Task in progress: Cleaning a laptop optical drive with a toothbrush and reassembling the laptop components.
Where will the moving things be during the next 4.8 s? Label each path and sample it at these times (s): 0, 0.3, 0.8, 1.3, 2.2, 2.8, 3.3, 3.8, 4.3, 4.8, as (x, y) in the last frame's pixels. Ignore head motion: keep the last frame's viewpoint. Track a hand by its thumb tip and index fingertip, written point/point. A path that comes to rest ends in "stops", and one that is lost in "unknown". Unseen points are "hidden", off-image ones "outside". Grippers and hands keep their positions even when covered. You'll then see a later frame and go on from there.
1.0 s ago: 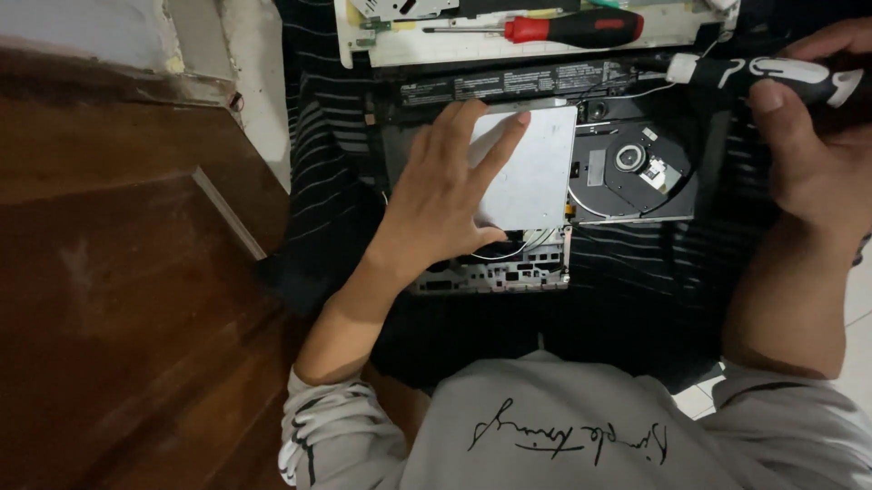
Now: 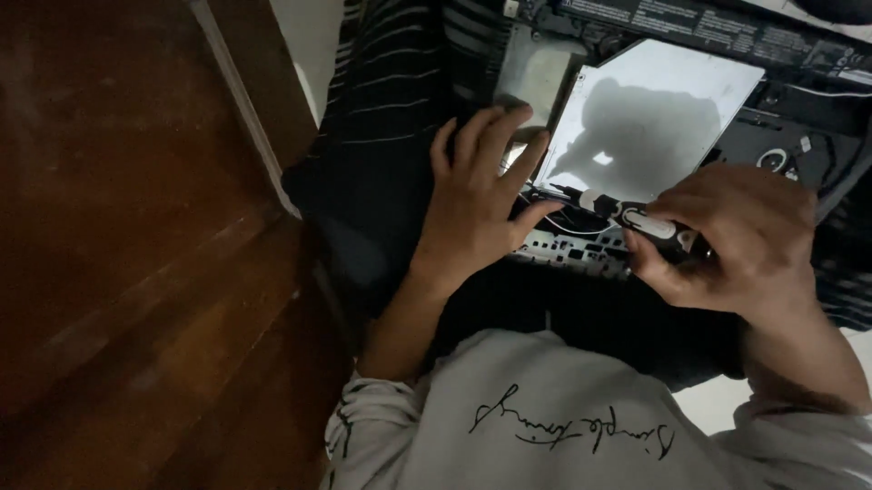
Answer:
black and white screwdriver: (643, 223) (626, 220) (616, 218) (552, 215) (581, 216) (602, 216) (599, 218) (593, 220) (593, 216) (601, 218)
left hand: (561, 203)/(543, 142) (572, 193)/(550, 119) (574, 187)/(597, 108) (601, 184)/(600, 104) (586, 184)/(601, 101) (582, 180)/(589, 93) (597, 181)/(590, 94) stops
right hand: (625, 228)/(657, 214) (608, 223)/(640, 214) (601, 232)/(634, 211) (561, 239)/(563, 214) (576, 247)/(598, 204) (575, 253)/(627, 200) (598, 224)/(604, 185) (595, 228)/(594, 202) (570, 236)/(591, 187) (589, 249)/(563, 218)

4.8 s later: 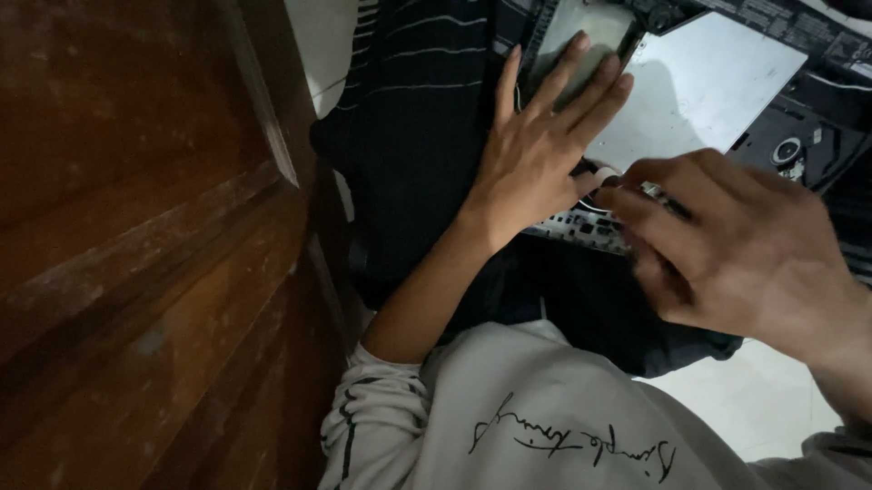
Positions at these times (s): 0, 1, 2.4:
left hand: (611, 173)/(631, 78) (606, 172)/(635, 75) (629, 164)/(636, 72)
right hand: (634, 226)/(613, 193) (618, 245)/(635, 167) (628, 225)/(672, 140)

